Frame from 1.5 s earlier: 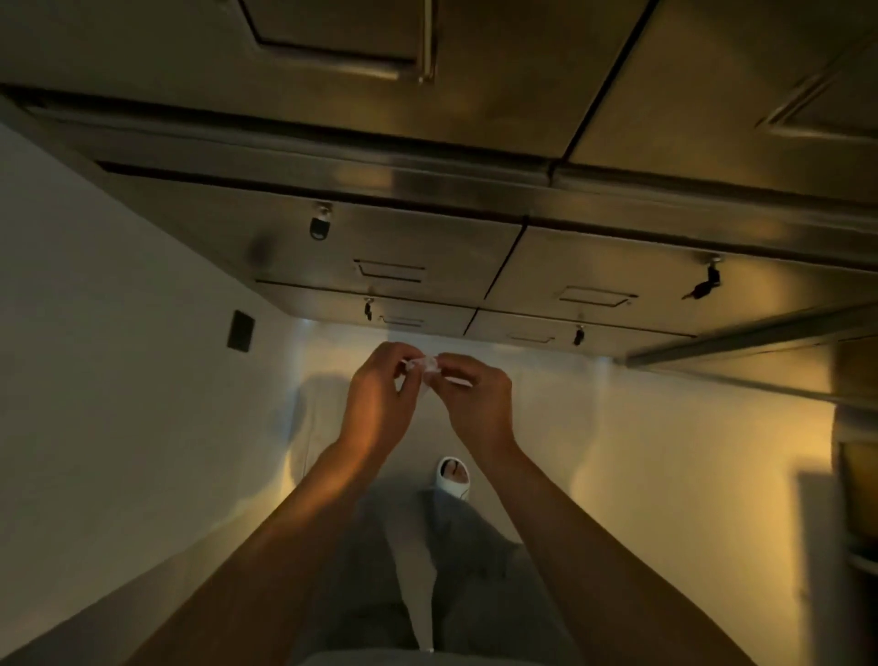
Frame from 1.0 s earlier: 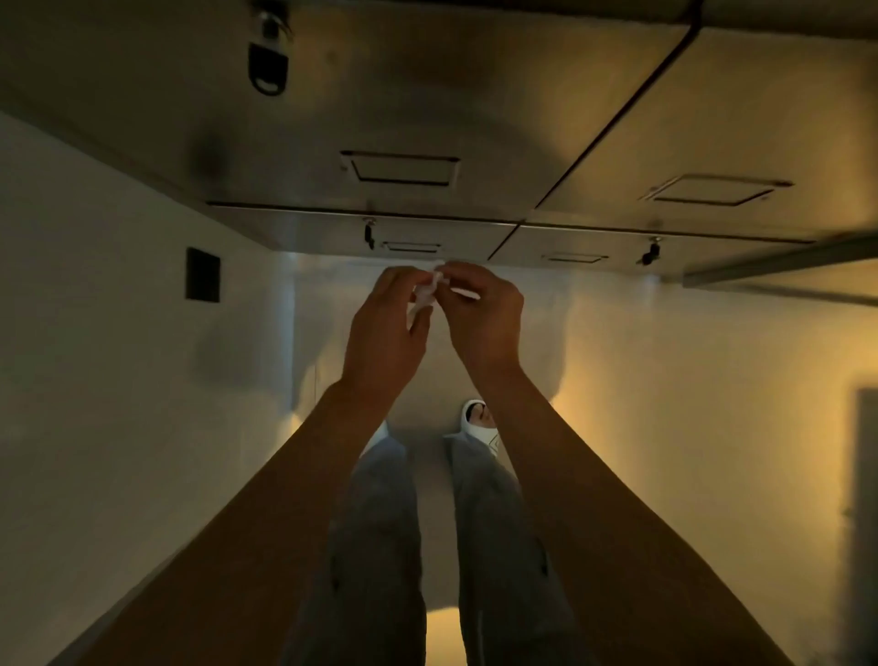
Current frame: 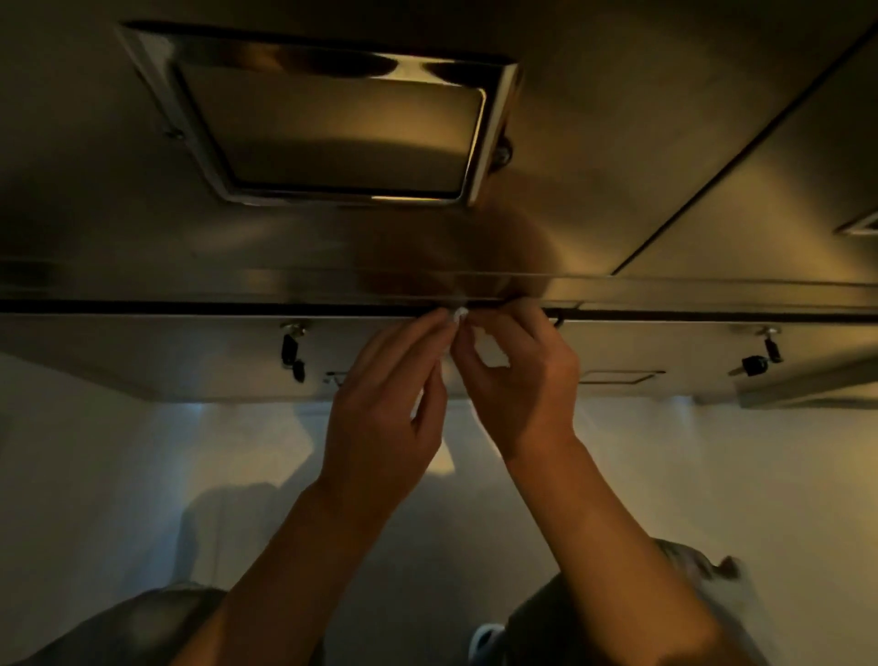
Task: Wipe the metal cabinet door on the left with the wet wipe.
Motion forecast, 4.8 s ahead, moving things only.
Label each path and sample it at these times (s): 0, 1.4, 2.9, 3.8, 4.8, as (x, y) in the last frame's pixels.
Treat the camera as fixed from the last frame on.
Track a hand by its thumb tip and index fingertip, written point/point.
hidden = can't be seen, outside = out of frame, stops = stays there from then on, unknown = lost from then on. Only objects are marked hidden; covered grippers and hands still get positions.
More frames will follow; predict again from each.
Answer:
crumpled white wet wipe: (460, 314) (521, 313) (37, 300) (125, 304) (369, 308)
left hand: (435, 363)/(440, 323) (495, 390)/(517, 324) (75, 394)/(33, 312) (170, 394)/(129, 306) (407, 419)/(375, 312)
right hand: (465, 320)/(470, 315) (532, 354)/(531, 314) (75, 364)/(57, 319) (145, 354)/(131, 318) (377, 356)/(372, 318)

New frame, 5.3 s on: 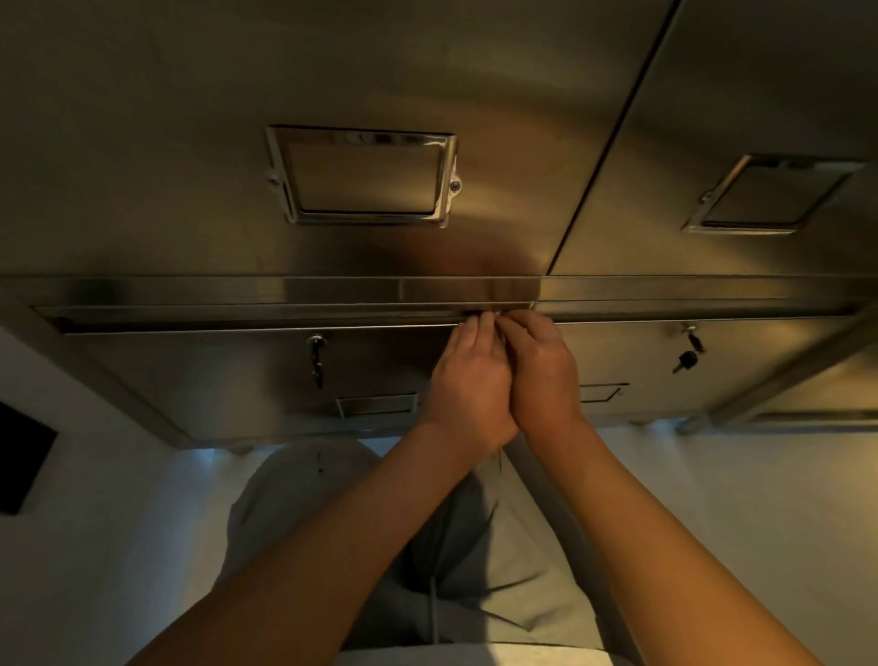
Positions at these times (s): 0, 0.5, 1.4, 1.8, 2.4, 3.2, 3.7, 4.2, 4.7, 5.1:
crumpled white wet wipe: (495, 314) (491, 315) (215, 318) (115, 321) (106, 329) (72, 320) (110, 316) (225, 313) (376, 310) (465, 309)
left hand: (519, 392)/(502, 320) (506, 383)/(495, 314) (247, 385)/(221, 329) (174, 389)/(131, 329) (111, 348)/(98, 338) (98, 325)/(91, 338) (142, 313)/(134, 324) (251, 314)/(245, 318) (396, 315)/(388, 312) (484, 316)/(477, 314)
right hand: (501, 339)/(499, 313) (511, 356)/(496, 326) (239, 363)/(231, 334) (134, 366)/(117, 321) (198, 426)/(126, 366) (257, 405)/(222, 361) (314, 400)/(276, 342) (377, 390)/(350, 334) (453, 395)/(440, 337) (508, 392)/(506, 340)

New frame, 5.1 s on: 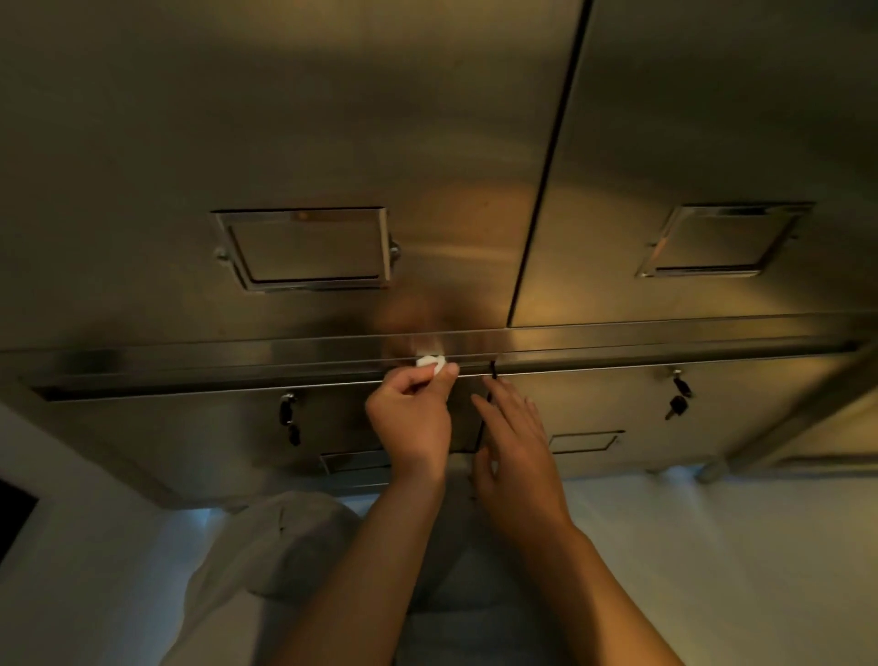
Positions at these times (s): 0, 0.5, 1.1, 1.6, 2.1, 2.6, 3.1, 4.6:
crumpled white wet wipe: (431, 363) (474, 360) (414, 370) (274, 376) (104, 382) (46, 387) (275, 376) (508, 389)
left hand: (450, 369)/(442, 367) (497, 369)/(484, 365) (429, 365)/(413, 368) (291, 370)/(275, 374) (144, 379)/(121, 387) (78, 386)/(67, 389) (283, 399)/(273, 397) (465, 413)/(489, 385)
right hand: (482, 446)/(476, 392) (488, 441)/(492, 381) (456, 445)/(446, 391) (370, 449)/(349, 383) (327, 460)/(305, 391) (332, 461)/(312, 397) (302, 447)/(292, 387) (530, 386)/(513, 372)

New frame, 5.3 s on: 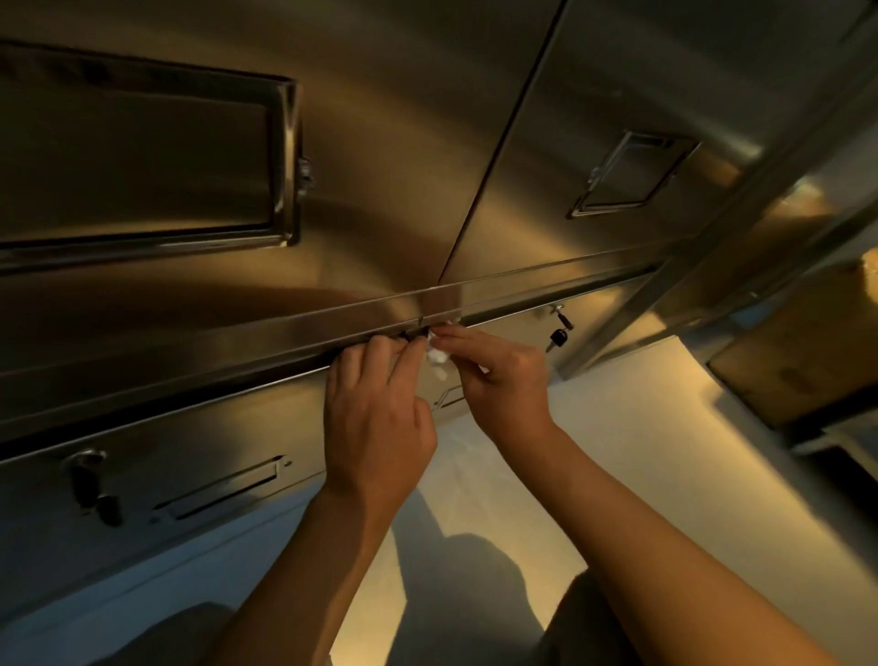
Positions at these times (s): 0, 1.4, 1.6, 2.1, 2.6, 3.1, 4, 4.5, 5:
crumpled white wet wipe: (436, 350) (631, 286) (651, 280) (651, 279) (593, 302) (499, 342) (479, 346) (586, 304) (655, 276)
left hand: (402, 398)/(411, 340) (604, 326)/(612, 290) (606, 320)/(613, 288) (600, 321)/(611, 294) (567, 333)/(567, 304) (467, 367)/(477, 329) (445, 376)/(444, 339) (581, 332)/(585, 302) (589, 324)/(590, 308)
right hand: (463, 348)/(446, 335) (643, 282)/(632, 278) (662, 277)/(647, 273) (658, 275)/(648, 271) (595, 296)/(594, 293) (505, 330)/(489, 324) (487, 341)/(467, 332) (586, 302)/(586, 293) (657, 276)/(661, 263)

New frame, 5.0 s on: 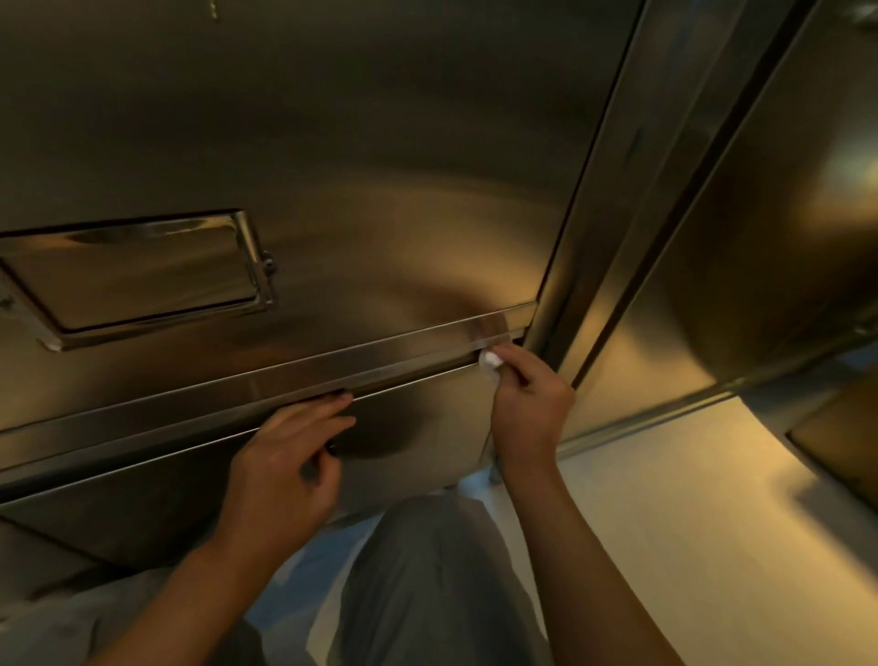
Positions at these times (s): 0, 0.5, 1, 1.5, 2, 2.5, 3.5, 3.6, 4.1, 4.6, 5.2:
crumpled white wet wipe: (490, 361) (467, 363) (320, 409) (62, 492) outside (39, 500) (42, 474) (86, 462) (238, 418) (412, 369) (532, 348)
left hand: (330, 450)/(354, 421) (329, 454)/(356, 427) (206, 495)/(248, 463) outside/(55, 519) outside outside outside outside (197, 521)/(228, 458) (347, 458)/(370, 411) (370, 448)/(391, 408)
right hand: (496, 360)/(494, 344) (470, 361)/(480, 352) (330, 407)/(332, 398) (85, 484)/(82, 475) outside (67, 506)/(44, 503) (43, 476)/(60, 474) (83, 468)/(103, 463) (231, 422)/(249, 416) (404, 374)/(419, 368) (529, 357)/(539, 358)

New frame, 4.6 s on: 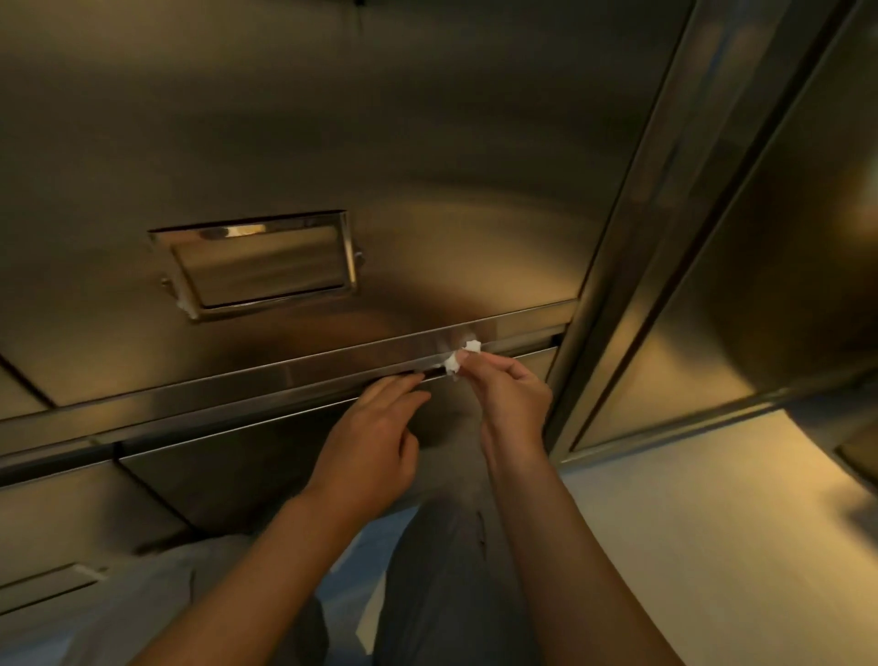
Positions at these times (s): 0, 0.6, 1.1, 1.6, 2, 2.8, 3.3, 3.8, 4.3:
crumpled white wet wipe: (462, 357) (571, 343) (530, 340) (420, 366) (305, 394) (87, 444) (118, 439) (266, 402) (414, 367)
left hand: (404, 435)/(424, 394) (423, 428)/(442, 393) (427, 435)/(442, 406) (353, 453)/(378, 420) (224, 491)/(256, 452) (59, 553)/(99, 509) (76, 521)/(102, 499) (208, 491)/(236, 451) (346, 447)/(374, 393)
right hand: (456, 362)/(469, 357) (569, 351)/(578, 352) (520, 344)/(530, 348) (415, 370)/(425, 377) (298, 403)/(312, 409) (72, 458)/(88, 464) (109, 453)/(126, 452) (258, 413)/(271, 414) (405, 373)/(419, 373)

